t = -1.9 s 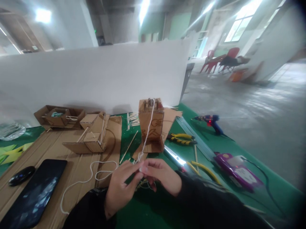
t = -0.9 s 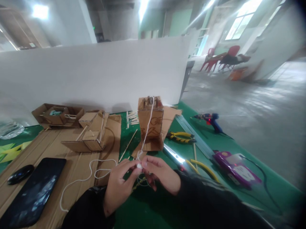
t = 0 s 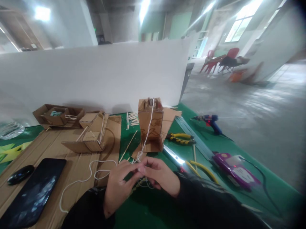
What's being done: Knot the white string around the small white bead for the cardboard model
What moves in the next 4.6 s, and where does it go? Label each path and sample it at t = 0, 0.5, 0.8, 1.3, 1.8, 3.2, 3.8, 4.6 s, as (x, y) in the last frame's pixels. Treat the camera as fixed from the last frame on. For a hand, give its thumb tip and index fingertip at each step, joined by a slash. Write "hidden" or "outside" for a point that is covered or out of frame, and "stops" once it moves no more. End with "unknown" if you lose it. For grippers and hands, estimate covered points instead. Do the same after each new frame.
small white bead: (140, 169) (140, 169) (137, 166) (140, 172) (140, 169) (138, 173) (145, 175) (140, 170)
white string: (140, 155) (140, 154) (141, 154) (142, 160) (145, 159) stops
left hand: (140, 171)/(143, 167) (140, 170)/(143, 166) (138, 168)/(139, 163) (139, 173)/(143, 171) (142, 169)/(143, 166) (141, 177)/(136, 172) (146, 176)/(147, 174) (141, 172)/(139, 168)
right hand: (139, 166)/(141, 171) (143, 160)/(143, 170) (136, 180)/(134, 167) (143, 164)/(144, 171) (151, 156)/(152, 162) (146, 185)/(146, 191) (149, 163)/(151, 168) (148, 179)/(147, 186)

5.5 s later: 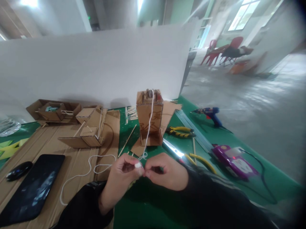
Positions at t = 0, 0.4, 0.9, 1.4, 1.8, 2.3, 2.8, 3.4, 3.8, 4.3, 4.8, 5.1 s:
small white bead: (138, 165) (142, 169) (146, 173) (141, 165) (140, 165) (141, 165) (141, 163) (137, 159) (136, 159) (142, 166) stops
white string: (144, 155) (144, 153) (144, 153) (146, 151) (145, 150) (142, 146) (142, 147) (143, 149) (143, 148) (142, 146) stops
left hand: (142, 169)/(135, 166) (145, 174)/(141, 168) (150, 179)/(148, 171) (144, 166)/(141, 164) (143, 168)/(141, 164) (142, 168)/(142, 164) (140, 162)/(141, 159) (136, 158)/(139, 156) (137, 161)/(137, 152) (143, 166)/(143, 162) (143, 170)/(141, 163) (141, 168)/(145, 165)
right hand: (147, 173)/(148, 181) (142, 178)/(147, 184) (147, 157)/(149, 162) (158, 157)/(159, 165) (157, 155)/(159, 163) (143, 168)/(138, 159) (143, 165)/(141, 164) (146, 166)/(145, 169) (144, 172)/(144, 178) (148, 168)/(147, 173) (147, 159)/(146, 163) (146, 161)/(145, 164)

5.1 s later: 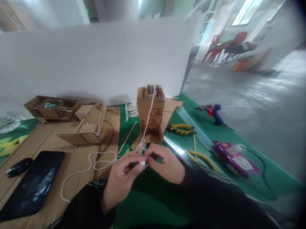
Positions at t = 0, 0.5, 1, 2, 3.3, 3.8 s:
small white bead: (142, 163) (140, 160) (141, 163) (145, 166) (135, 154) (142, 165)
left hand: (141, 165)/(146, 161) (140, 161)/(140, 156) (142, 165)/(136, 150) (144, 168)/(145, 166) (135, 157)/(131, 152) (140, 166)/(139, 157)
right hand: (147, 158)/(145, 161) (143, 162)/(143, 166) (148, 166)/(146, 170) (145, 157)/(144, 159) (143, 166)/(143, 169) (147, 161)/(145, 166)

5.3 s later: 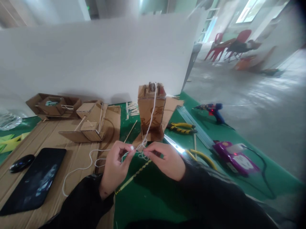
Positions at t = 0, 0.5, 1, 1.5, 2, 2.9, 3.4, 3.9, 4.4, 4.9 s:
small white bead: (132, 149) (133, 150) (139, 159) (139, 159) (142, 162) (149, 153) (146, 152) (144, 152) (145, 152) (148, 159)
left hand: (133, 151)/(130, 151) (133, 152)/(134, 153) (139, 161)/(139, 159) (138, 161)/(140, 159) (142, 164)/(144, 163) (134, 162)/(140, 145) (145, 156)/(151, 150) (142, 154)/(150, 151) (145, 152)/(148, 145) (149, 159)/(144, 153)
right hand: (145, 152)/(144, 155) (192, 134)/(194, 139) (202, 144)/(196, 134) (139, 161)/(142, 158) (142, 163)/(143, 161) (149, 154)/(149, 153) (148, 154)/(147, 155) (151, 156)/(148, 160) (151, 155)/(147, 160) (150, 150)/(149, 153)

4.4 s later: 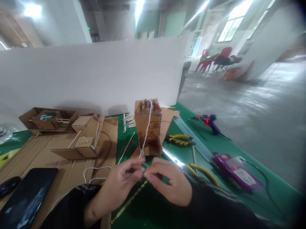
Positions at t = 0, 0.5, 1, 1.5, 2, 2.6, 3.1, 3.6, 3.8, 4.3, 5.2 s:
small white bead: (142, 170) (147, 179) (145, 174) (141, 168) (142, 174) (144, 176) (144, 174) (143, 171) (140, 169) (142, 173) (145, 176)
left hand: (143, 172)/(145, 163) (147, 179)/(142, 173) (146, 178)/(150, 171) (142, 170)/(143, 165) (142, 174)/(139, 164) (144, 176)/(141, 168) (144, 175)/(148, 172) (141, 173)/(142, 167) (140, 170)/(138, 164) (140, 173)/(140, 173) (144, 178)/(150, 176)
right hand: (149, 176)/(145, 181) (148, 169)/(147, 173) (149, 167)/(147, 171) (145, 173)/(144, 178) (148, 172)/(143, 177) (148, 168)/(147, 172) (148, 168)/(146, 172) (144, 174)/(145, 181) (144, 176)/(143, 182) (148, 173)/(143, 177) (148, 168)/(145, 170)

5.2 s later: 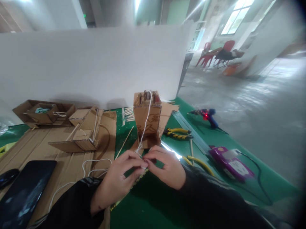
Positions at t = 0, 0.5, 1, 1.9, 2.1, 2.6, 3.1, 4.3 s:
small white bead: (144, 167) (143, 165) (138, 161) (144, 167) (143, 166) (136, 160) (140, 168) (140, 163)
left hand: (142, 169)/(148, 167) (141, 167)/(144, 163) (136, 163)/(135, 155) (142, 169)/(147, 167) (141, 167)/(145, 165) (136, 163)/(136, 149) (140, 171)/(141, 160) (137, 164)/(140, 160)
right hand: (146, 159)/(143, 161) (143, 163)/(143, 169) (145, 168)/(141, 172) (146, 159)/(143, 163) (143, 161)/(141, 166) (143, 167)/(141, 172) (143, 164)/(140, 167) (143, 161)/(141, 164)

